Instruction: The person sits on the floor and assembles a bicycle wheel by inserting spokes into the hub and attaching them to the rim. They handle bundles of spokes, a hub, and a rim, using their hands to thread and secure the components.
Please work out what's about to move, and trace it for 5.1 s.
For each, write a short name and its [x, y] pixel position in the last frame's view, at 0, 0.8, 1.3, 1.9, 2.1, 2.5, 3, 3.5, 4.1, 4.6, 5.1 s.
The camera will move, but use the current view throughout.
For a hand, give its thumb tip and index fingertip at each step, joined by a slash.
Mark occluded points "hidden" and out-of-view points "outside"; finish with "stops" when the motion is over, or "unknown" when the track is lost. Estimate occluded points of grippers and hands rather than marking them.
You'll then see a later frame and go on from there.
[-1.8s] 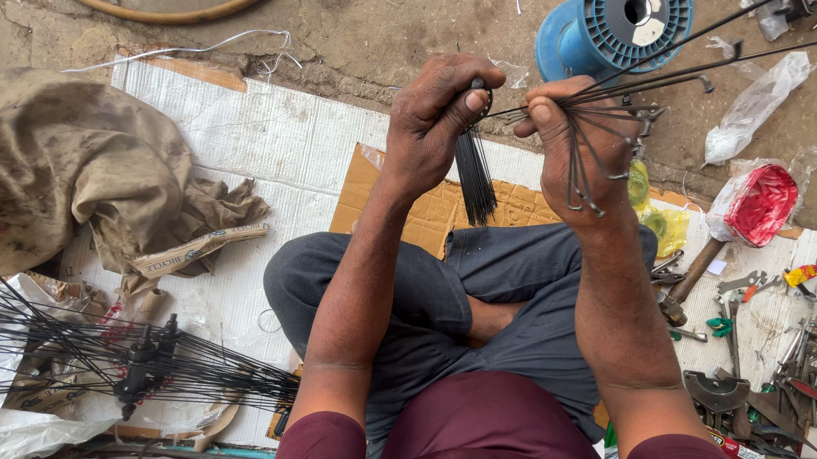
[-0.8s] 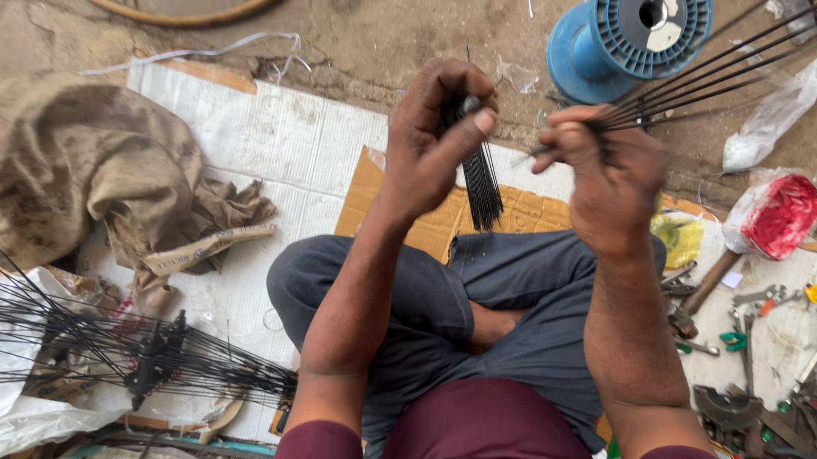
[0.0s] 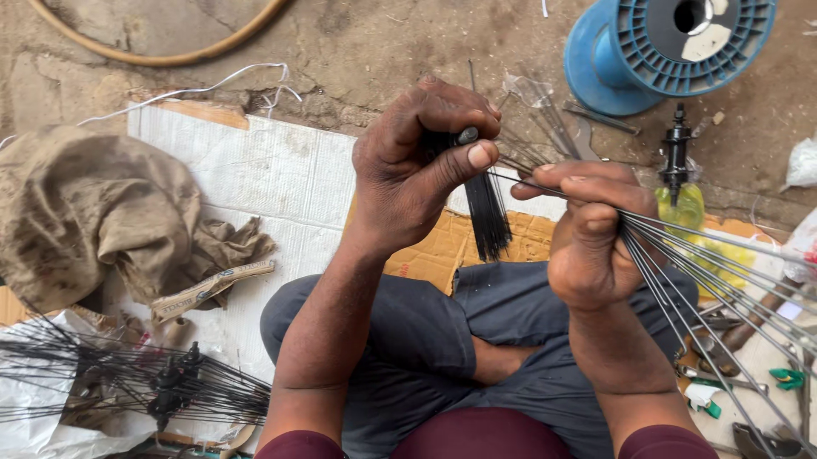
black bicycle hub: [457, 140] [442, 176] [435, 177] [433, 174] [434, 167] [437, 170] [439, 169] [447, 163] [403, 165] [421, 179] [421, 170]
handful of black spokes: [638, 224] [599, 257] [584, 245] [533, 181] [609, 222] [599, 242] [559, 198] [609, 224] [494, 224] [499, 230] [568, 277]
left hand: [488, 156]/[470, 143] [476, 194]/[467, 173] [469, 193]/[462, 172] [469, 190]/[464, 169] [464, 180]/[465, 164] [468, 181]/[469, 162] [477, 175]/[481, 157] [484, 173]/[488, 152] [440, 166]/[425, 146] [463, 191]/[447, 175] [460, 177]/[442, 163]
right hand: [600, 217]/[574, 180] [543, 231]/[531, 205] [519, 223]/[509, 199] [487, 196]/[492, 188] [554, 203]/[535, 182] [543, 220]/[527, 192] [522, 188]/[520, 183] [559, 207]/[548, 175] [469, 235]/[467, 241] [486, 229]/[475, 227] [530, 260]/[517, 219]

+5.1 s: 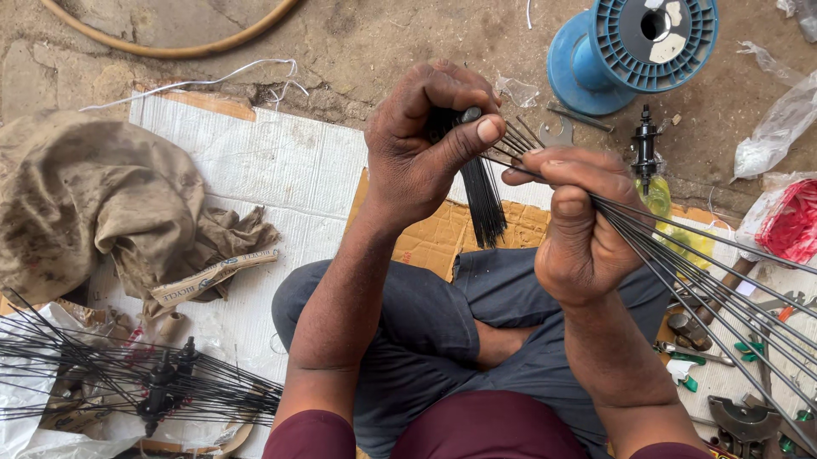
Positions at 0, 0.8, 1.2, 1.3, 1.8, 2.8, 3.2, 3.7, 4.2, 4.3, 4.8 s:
black bicycle hub: [456, 121] [452, 115] [451, 115] [455, 115] [485, 184] [511, 231] [507, 221] [506, 216] [503, 215] [505, 218] [508, 219]
handful of black spokes: [613, 214] [607, 184] [572, 162] [546, 147] [656, 254] [606, 250] [633, 245] [657, 230] [643, 211] [586, 203] [748, 260]
left hand: [495, 127]/[477, 113] [494, 120]/[474, 106] [491, 117]/[477, 105] [493, 120]/[480, 109] [524, 184]/[519, 166] [543, 223]/[539, 203] [537, 212]/[533, 194] [532, 206]/[532, 187] [533, 207]/[532, 187] [535, 210]/[535, 191] [540, 211]/[538, 193]
right hand: [575, 198]/[555, 164] [548, 163]/[532, 140] [502, 146]/[499, 138] [500, 157]/[505, 149] [592, 227]/[567, 212] [565, 253]/[556, 247] [558, 238]/[547, 230] [598, 225]/[579, 217] [573, 217]/[560, 210] [553, 213]/[551, 211] [682, 257]/[636, 240]

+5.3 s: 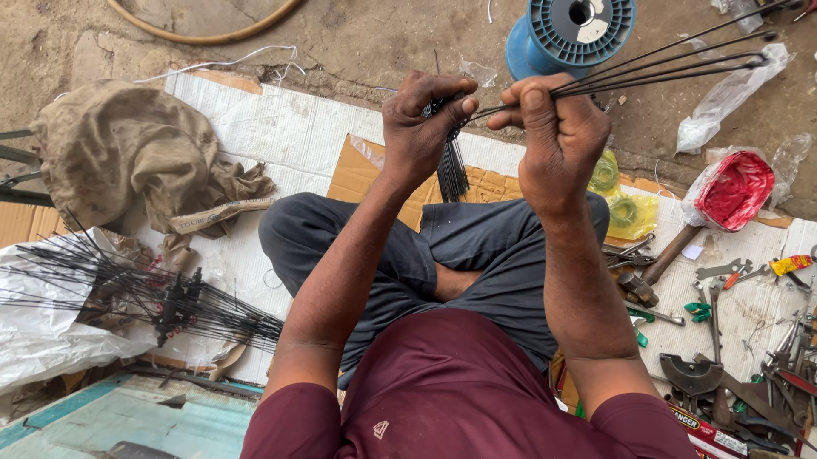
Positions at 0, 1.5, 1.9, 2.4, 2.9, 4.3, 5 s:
black bicycle hub: [446, 113] [444, 116] [444, 117] [448, 121] [448, 124] [444, 124] [399, 71]
handful of black spokes: [594, 84] [571, 63] [555, 67] [508, 71] [517, 65] [530, 67] hidden
left hand: [473, 104]/[469, 87] [474, 106]/[473, 90] [473, 109]/[472, 93] [473, 109]/[475, 89] [469, 108]/[476, 91] [465, 106]/[467, 98] [391, 46]/[398, 41]
right hand: [531, 87]/[511, 94] [534, 75]/[516, 81] [519, 72]/[509, 78] [486, 78]/[509, 89] [492, 76]/[503, 92] [521, 58]/[505, 64] [444, 116]/[468, 118]

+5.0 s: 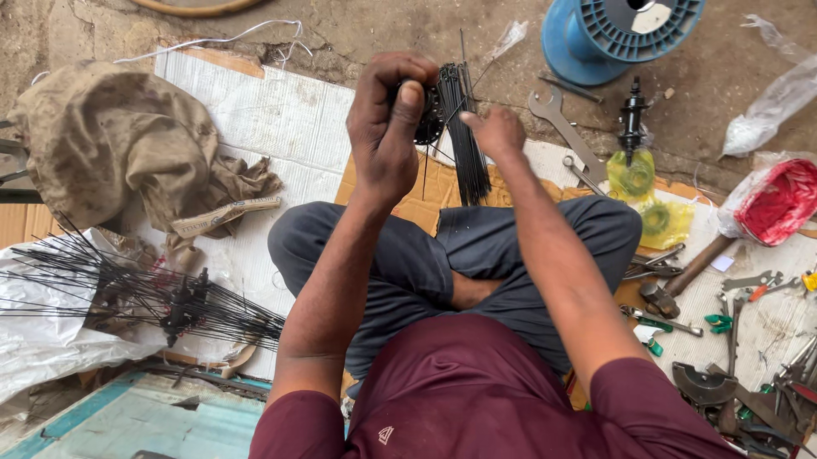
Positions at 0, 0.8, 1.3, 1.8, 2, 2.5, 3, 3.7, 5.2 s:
black bicycle hub: [424, 115] [412, 120] [423, 156] [435, 165] [444, 164] [445, 163] [447, 169] [452, 177] [454, 183]
handful of black spokes: hidden [493, 105] [525, 149] [606, 138] [632, 180] [622, 183] [546, 167] [629, 168] [609, 141]
left hand: [417, 87]/[425, 80] [443, 110]/[434, 100] [462, 154]/[450, 140] [465, 152]/[458, 139] [475, 158]/[463, 145] [476, 156]/[468, 142] [478, 161]/[471, 148] [486, 178]/[481, 162] [489, 180]/[487, 158]
right hand: [461, 118]/[487, 120] [488, 110]/[487, 119] [517, 145]/[512, 147] [573, 152]/[556, 145] [575, 168]/[555, 155] [550, 170]/[532, 162] [514, 156]/[511, 154] [574, 166]/[555, 161] [570, 144]/[551, 144]

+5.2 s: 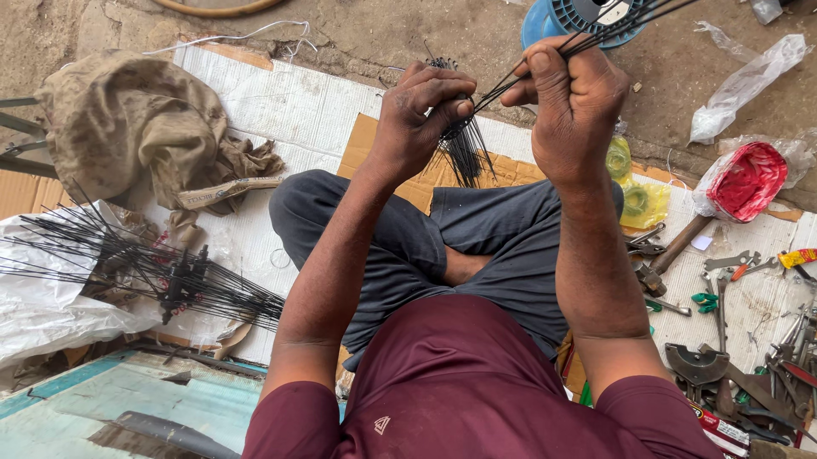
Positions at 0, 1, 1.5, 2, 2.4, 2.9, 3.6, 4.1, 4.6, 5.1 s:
handful of black spokes: [574, 46] [554, 65] [593, 56] [510, 70] [544, 58] [577, 58] [492, 64] hidden hidden hidden
left hand: [473, 109]/[471, 90] [469, 104]/[465, 88] [470, 97]/[463, 82] [469, 101]/[465, 87] [470, 103]/[469, 89] [467, 100]/[468, 86] [468, 100]/[471, 87] [462, 96]/[464, 82] [459, 82]/[466, 71] [441, 83]/[452, 66]
right hand: [540, 49]/[526, 58] [538, 56]/[527, 71] [552, 53]/[539, 65] [496, 73]/[517, 93] [517, 57]/[524, 70] [538, 57]/[521, 70] [517, 84]/[524, 93] [475, 114]/[483, 109] [438, 164]/[438, 107] [437, 159]/[436, 125]

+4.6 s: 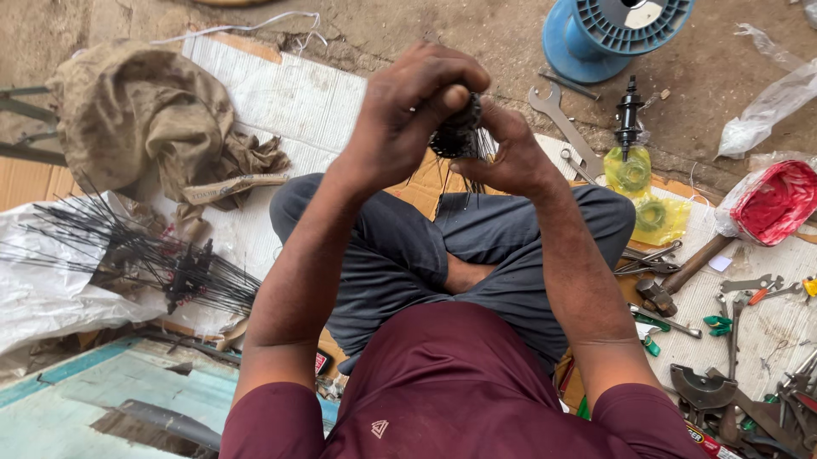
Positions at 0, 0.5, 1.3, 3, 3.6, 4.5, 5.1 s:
black bicycle hub: [453, 125] [448, 122] [428, 117] [454, 95] [406, 88] outside outside
left hand: [468, 95]/[476, 83] [448, 97]/[462, 78] [426, 100]/[425, 55] outside [405, 9]/[403, 26] outside outside
right hand: [446, 171]/[448, 114] [446, 167]/[446, 132] [433, 152]/[437, 124] outside [414, 45]/outside [464, 121]/[492, 100] [508, 95]/[506, 107]

